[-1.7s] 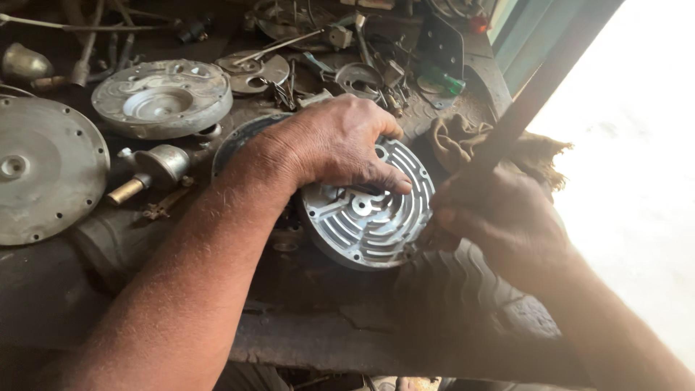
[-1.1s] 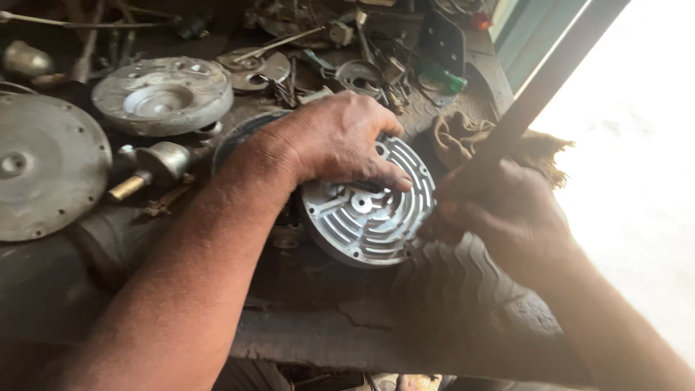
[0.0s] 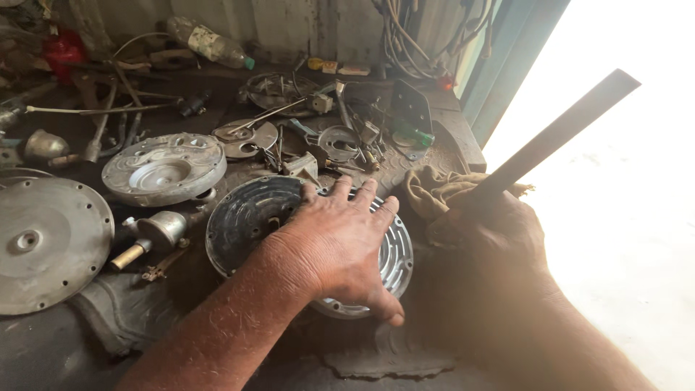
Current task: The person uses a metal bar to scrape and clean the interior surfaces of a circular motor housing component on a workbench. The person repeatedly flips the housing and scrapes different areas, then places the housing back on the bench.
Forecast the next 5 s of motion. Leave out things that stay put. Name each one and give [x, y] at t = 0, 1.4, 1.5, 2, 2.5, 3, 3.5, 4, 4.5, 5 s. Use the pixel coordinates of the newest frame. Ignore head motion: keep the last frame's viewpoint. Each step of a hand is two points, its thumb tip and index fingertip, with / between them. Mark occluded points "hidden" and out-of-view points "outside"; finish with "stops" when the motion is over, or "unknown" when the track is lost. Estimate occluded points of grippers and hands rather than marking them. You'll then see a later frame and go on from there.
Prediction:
round finned aluminium housing: [350, 250] [354, 227] [355, 227] [356, 229] [357, 230] [356, 232] [352, 232] [348, 238] stops
flat metal bar with worn red paint: [527, 159] [493, 168] [494, 169] [495, 171] [488, 177] [521, 167] [497, 159] [489, 169] [482, 171] [482, 171]
left hand: [387, 327]/[388, 197] [384, 303]/[383, 192] [384, 302]/[383, 192] [384, 302]/[382, 193] [384, 304]/[384, 194] [386, 282]/[400, 187] [385, 247]/[373, 176] [377, 257]/[376, 184] stops
right hand: [470, 205]/[464, 194] [435, 231]/[434, 219] [435, 234]/[435, 219] [432, 238]/[429, 225] [427, 242]/[427, 232] [436, 220]/[436, 209] [439, 214]/[435, 203] [434, 229]/[429, 218] [427, 236]/[422, 224] [430, 240]/[429, 228]

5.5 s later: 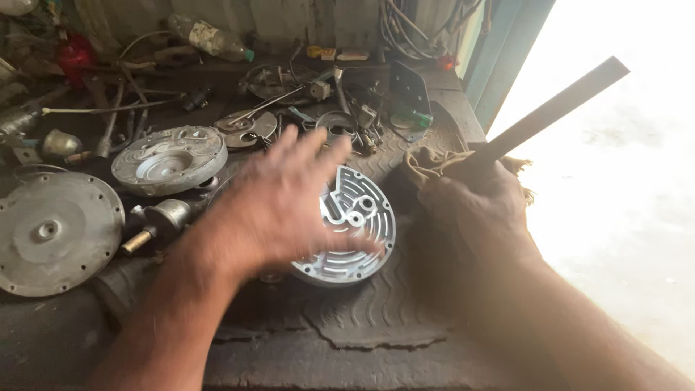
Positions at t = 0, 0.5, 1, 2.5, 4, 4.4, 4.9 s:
flat metal bar with worn red paint: [521, 131] [516, 133] [494, 141] [463, 150] [464, 156] [466, 161] [510, 161]
left hand: [376, 262]/[344, 139] [297, 300]/[362, 201] [343, 280]/[373, 150] [369, 293]/[369, 182] [372, 293]/[371, 181] [374, 295]/[369, 182] [376, 232]/[364, 145]
right hand: [435, 187]/[434, 185] [437, 195]/[434, 178] [429, 201]/[427, 186] [413, 208]/[413, 196] [415, 230]/[413, 217] [415, 230]/[412, 212] [444, 197]/[444, 180]

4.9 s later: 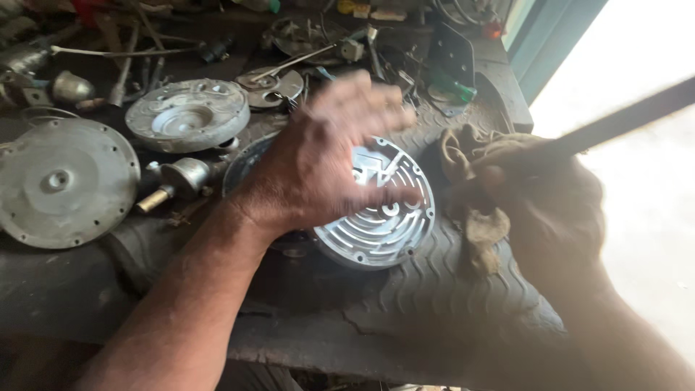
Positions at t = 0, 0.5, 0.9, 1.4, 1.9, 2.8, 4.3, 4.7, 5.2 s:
round finned aluminium housing: [370, 202] [370, 202] [370, 202] [366, 200] [371, 204] [376, 198] [387, 192] [383, 189] [378, 188]
flat metal bar with worn red paint: [581, 139] [571, 187] [554, 166] [561, 247] [556, 193] [523, 253] [487, 276] [482, 271] [457, 261]
left hand: [415, 210]/[404, 110] [430, 180]/[414, 170] [419, 152]/[398, 161] [384, 148]/[361, 107] [369, 166]/[369, 134] [369, 161]/[370, 129] [379, 162]/[381, 131] [344, 148]/[377, 115] [333, 144]/[370, 106]
right hand: [492, 176]/[494, 157] [489, 179]/[480, 162] [429, 214]/[463, 179] [475, 249]/[463, 217] [459, 240]/[446, 231] [422, 276]/[398, 257] [385, 270]/[366, 251] [379, 258]/[354, 234] [344, 245]/[322, 229]

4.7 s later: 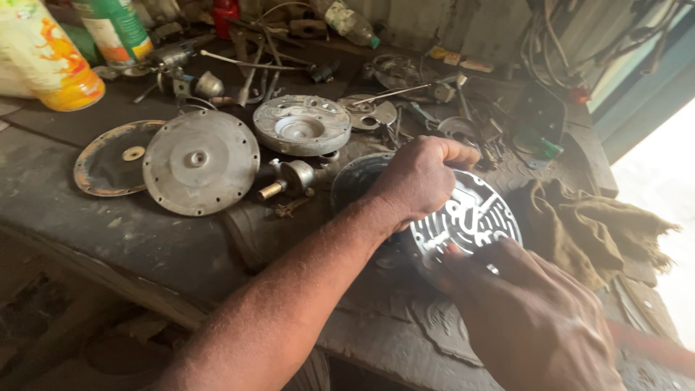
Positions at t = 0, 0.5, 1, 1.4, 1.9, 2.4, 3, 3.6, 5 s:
round finned aluminium housing: [464, 224] [459, 222] [458, 231] [456, 233] [455, 234] [452, 231] [450, 234] [451, 235] [456, 236]
flat metal bar with worn red paint: [576, 320] [562, 305] [649, 373] [654, 365] [657, 343] [649, 297] [636, 271] [629, 269] [605, 232]
left hand: [439, 179]/[474, 155] [429, 174]/[470, 146] [467, 195]/[471, 164] [472, 211]/[475, 172] [467, 212]/[470, 173] [466, 211]/[473, 169] [466, 211]/[474, 165] [462, 215]/[468, 167] [471, 215]/[480, 151]
right hand: [463, 286]/[442, 259] [441, 267]/[423, 247] [547, 310]/[546, 274] [564, 319]/[533, 270] [549, 283]/[523, 249] [547, 274]/[518, 224] [529, 255]/[506, 210] [525, 248]/[506, 214] [519, 219]/[486, 184]

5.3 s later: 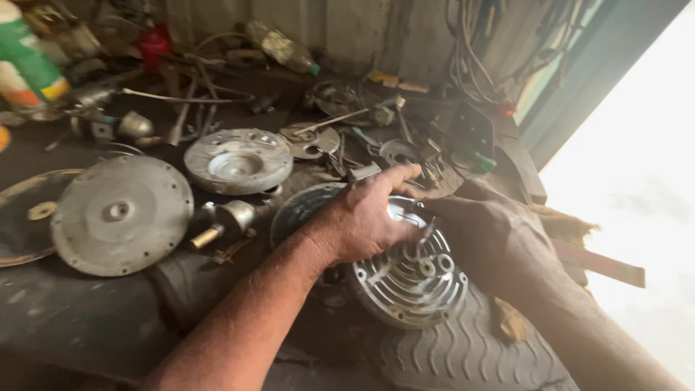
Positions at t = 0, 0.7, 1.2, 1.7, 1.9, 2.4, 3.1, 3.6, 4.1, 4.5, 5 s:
flat metal bar with worn red paint: [532, 242] [516, 231] [494, 209] [425, 187] [384, 133] [524, 134] [501, 147] [504, 144] [488, 141] [495, 147] [503, 146]
left hand: [424, 232]/[415, 165] [388, 141]/[382, 138] [396, 155]/[403, 133] [435, 191]/[446, 177] [395, 145]/[407, 145] [349, 104]/[359, 100] [405, 351]/[341, 196] [400, 352]/[337, 191] [399, 344]/[337, 189] [399, 348]/[338, 189] [398, 352]/[337, 193]
right hand: [456, 236]/[429, 209] [435, 206]/[423, 190] [486, 138]/[500, 104] [453, 201]/[436, 169] [434, 187]/[427, 164] [455, 167]/[455, 156] [443, 174]/[435, 166] [435, 177]/[427, 167] [425, 174]/[419, 166] [432, 177]/[424, 165] [436, 173]/[430, 160]

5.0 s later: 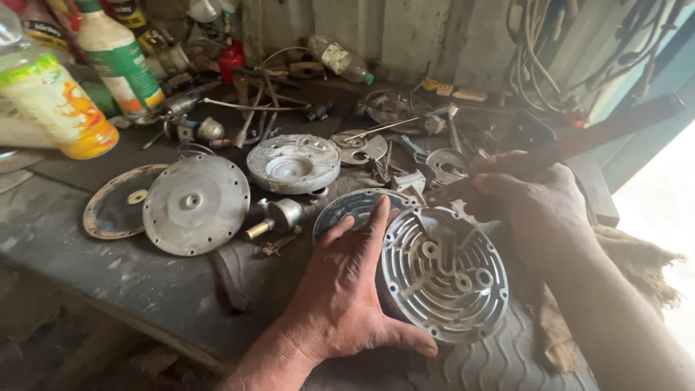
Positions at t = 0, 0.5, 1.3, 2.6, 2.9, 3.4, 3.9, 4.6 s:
flat metal bar with worn red paint: [549, 155] [510, 159] [498, 162] [516, 158] [508, 160] [503, 161] [494, 162] [478, 169]
right hand: [475, 182]/[471, 169] [445, 193]/[437, 187] [439, 206]/[427, 198] [418, 223]/[413, 216] [414, 222]/[406, 212] [418, 229]/[406, 217] [413, 236]/[404, 222] [412, 265]/[396, 254]

